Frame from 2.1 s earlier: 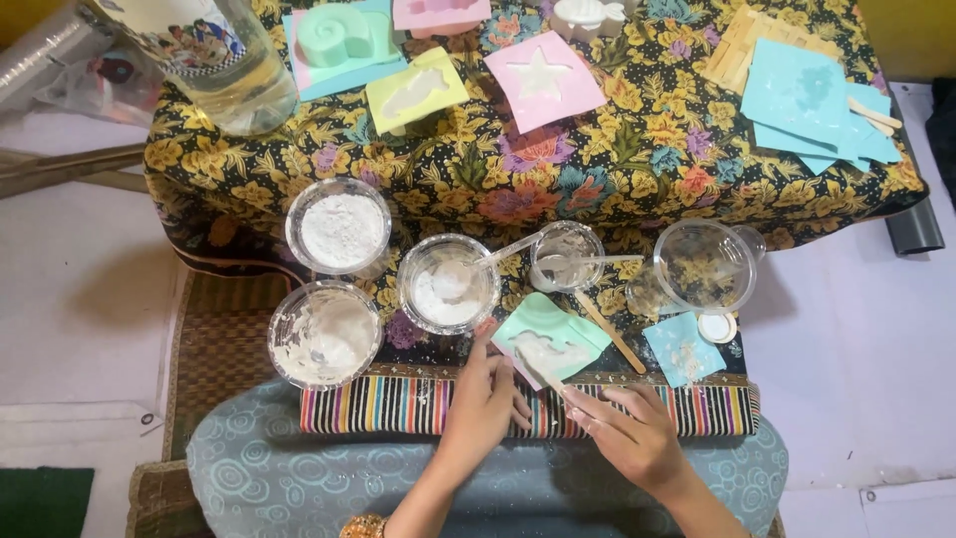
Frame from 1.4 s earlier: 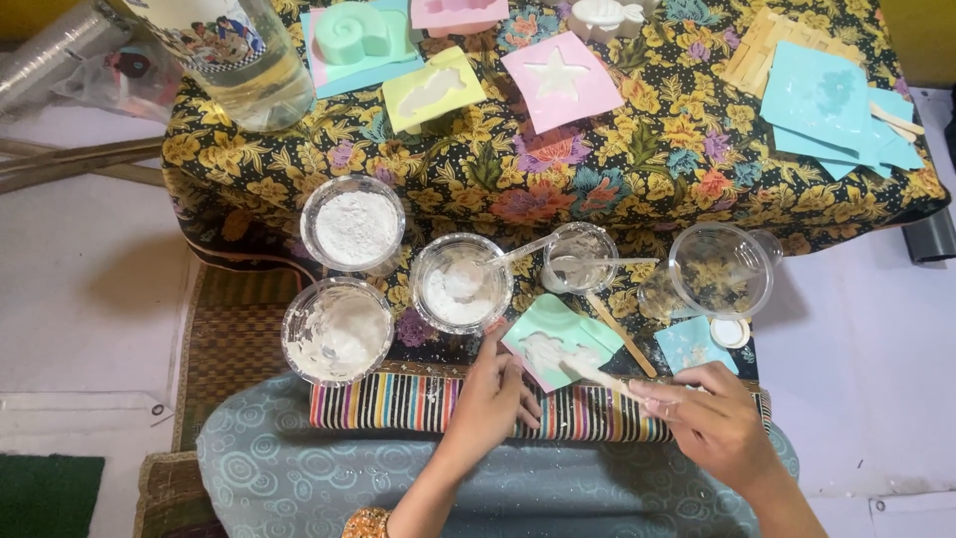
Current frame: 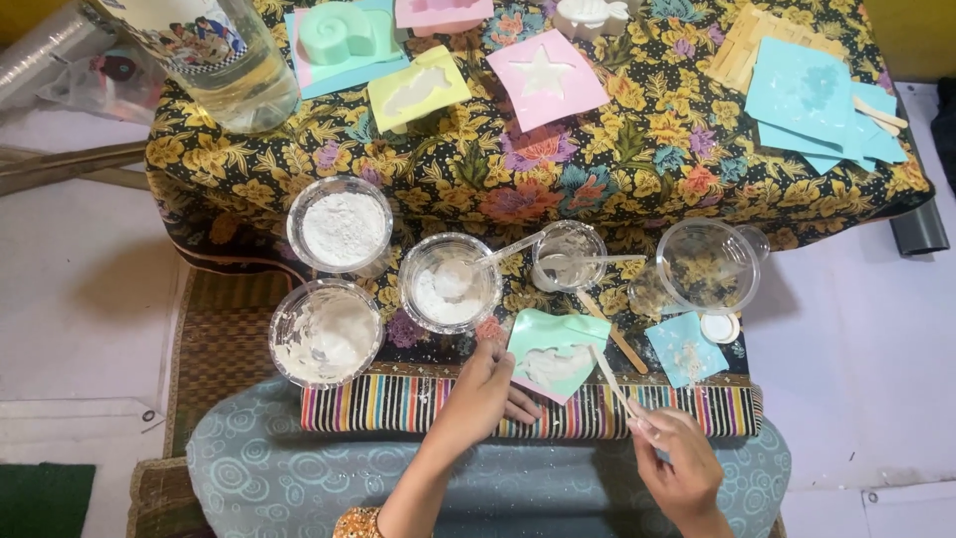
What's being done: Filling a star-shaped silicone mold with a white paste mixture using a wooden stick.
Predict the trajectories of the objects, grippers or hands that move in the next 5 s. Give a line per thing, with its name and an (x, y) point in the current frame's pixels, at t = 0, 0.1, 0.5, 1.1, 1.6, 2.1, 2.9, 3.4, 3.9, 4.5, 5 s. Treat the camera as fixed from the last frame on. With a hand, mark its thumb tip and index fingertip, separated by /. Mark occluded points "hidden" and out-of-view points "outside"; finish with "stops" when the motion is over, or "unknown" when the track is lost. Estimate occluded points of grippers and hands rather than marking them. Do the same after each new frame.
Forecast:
paste-coated plastic spoon: (612, 383) (607, 383) (592, 397) (569, 394) (586, 395) (597, 386) (455, 347) (335, 314) stops
left hand: (512, 359)/(520, 368) (514, 357)/(521, 367) (512, 361)/(520, 368) (511, 359)/(518, 368) (511, 357)/(516, 367) (512, 357)/(520, 365) (508, 350)/(506, 357) (534, 379)/(537, 391) (518, 387)/(513, 354) (513, 367)/(512, 326) (511, 364)/(510, 325)
right hand: (630, 429)/(635, 419) (621, 432)/(630, 428) (607, 449)/(621, 443) (589, 428)/(600, 430) (640, 415)/(623, 415) (636, 416)/(627, 406) (347, 361)/(357, 272) (614, 378)/(599, 370) (614, 379)/(604, 355) (610, 398)/(592, 353) (692, 381)/(698, 349)

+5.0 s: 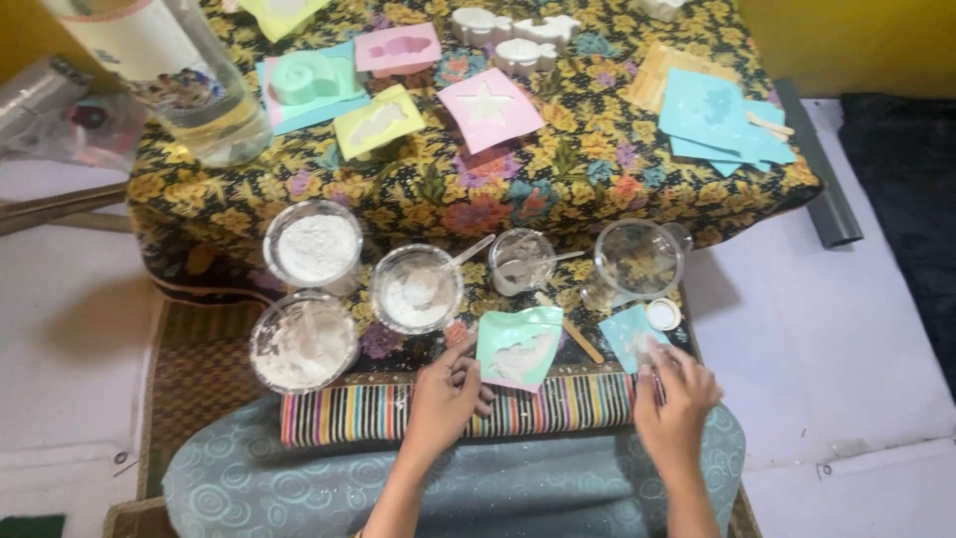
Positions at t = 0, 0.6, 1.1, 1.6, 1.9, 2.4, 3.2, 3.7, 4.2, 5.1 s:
right hand: (644, 370)/(647, 341) (612, 373)/(609, 349) (539, 375)/(530, 336) (645, 362)/(627, 328) (651, 369)/(646, 335) (577, 380)/(589, 379) (507, 452)/(529, 428) (473, 443)/(509, 377) (551, 396)/(563, 391) (668, 355)/(665, 339)

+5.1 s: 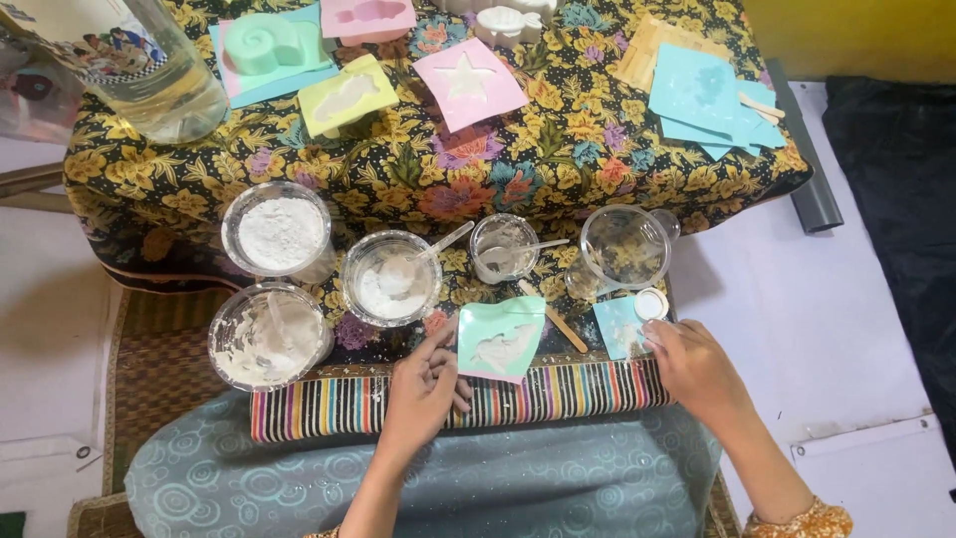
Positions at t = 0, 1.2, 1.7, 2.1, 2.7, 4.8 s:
mint green silicone mold: (500, 338) (499, 329) (499, 329) (500, 330) (510, 337) (570, 467)
left hand: (454, 365)/(456, 316) (463, 366)/(450, 315) (462, 365)/(449, 316) (461, 350)/(455, 317) (462, 354)/(439, 311) (518, 512)/(496, 501)
right hand: (651, 342)/(649, 325) (636, 341)/(643, 347) (618, 335)/(623, 325) (588, 342)/(583, 333) (546, 347)/(550, 330) (627, 474)/(611, 473)

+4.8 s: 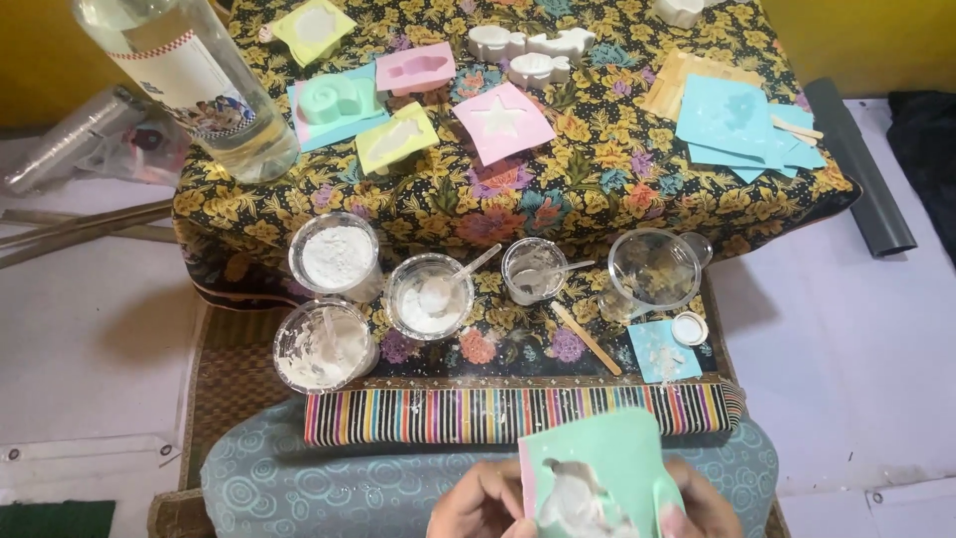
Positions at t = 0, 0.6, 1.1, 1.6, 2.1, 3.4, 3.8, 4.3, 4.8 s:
mint green silicone mold: (595, 481) (534, 363) (537, 363) (523, 365) stops
popsicle-stick hand fan: (693, 84) (693, 84) (693, 84) (699, 85) (705, 90) (555, 378) (558, 464) (538, 384) (584, 368)
stack of light blue sheets: (741, 127) (741, 127) (741, 127) (741, 127) (672, 124) (699, 142) stops
left hand: (538, 513)/(519, 505) (491, 367)/(495, 374) (489, 363)/(495, 358) (484, 355)/(495, 360) (483, 357)/(495, 355) (484, 366)/(494, 356) (482, 367)/(493, 353) (481, 366)/(490, 344) (478, 366)/(490, 340)
right hand: (657, 495)/(642, 495) (573, 362)/(578, 340) (599, 371)/(597, 346) (762, 136)/(782, 142) (762, 125)/(770, 116) (606, 418)/(606, 413) (613, 415)/(613, 431) (595, 418)/(590, 424) (602, 432)/(604, 434)

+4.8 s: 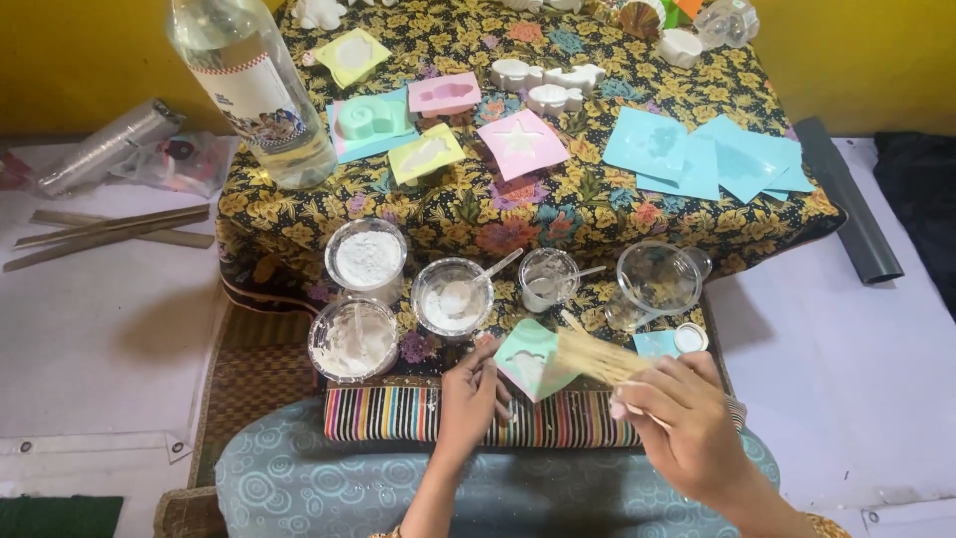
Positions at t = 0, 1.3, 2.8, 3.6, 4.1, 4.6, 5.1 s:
popsicle-stick hand fan: (597, 359) (561, 382) (547, 459) (595, 388) (565, 453) (602, 380) (550, 468)
left hand: (493, 362)/(505, 340) (474, 361)/(492, 356) (488, 364)/(498, 351) (488, 362)/(499, 348) (496, 362)/(497, 378) stops
right hand: (615, 414)/(617, 417) (677, 378)/(665, 377) (660, 438)/(639, 441) (675, 441)/(662, 441) (673, 454)/(665, 442) (675, 453)/(670, 441) (666, 461)/(657, 446)

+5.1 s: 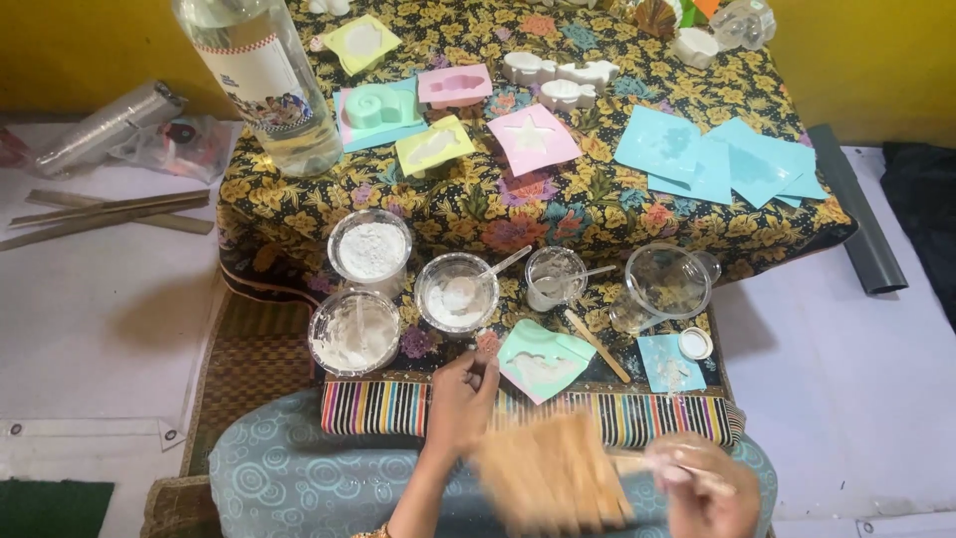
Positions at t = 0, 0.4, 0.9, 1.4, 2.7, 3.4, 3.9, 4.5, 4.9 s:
popsicle-stick hand fan: (553, 472) (551, 468) (549, 454) (608, 373) (552, 502) (552, 453) (582, 418) (571, 427) (538, 493)
right hand: (669, 468)/(660, 452) (670, 479)/(657, 463) (659, 461)/(646, 455) (670, 472)/(660, 460) (681, 487)/(670, 472) (673, 496)/(668, 484) (684, 497)/(666, 495) (659, 489)/(657, 490) (715, 523)/(656, 510)

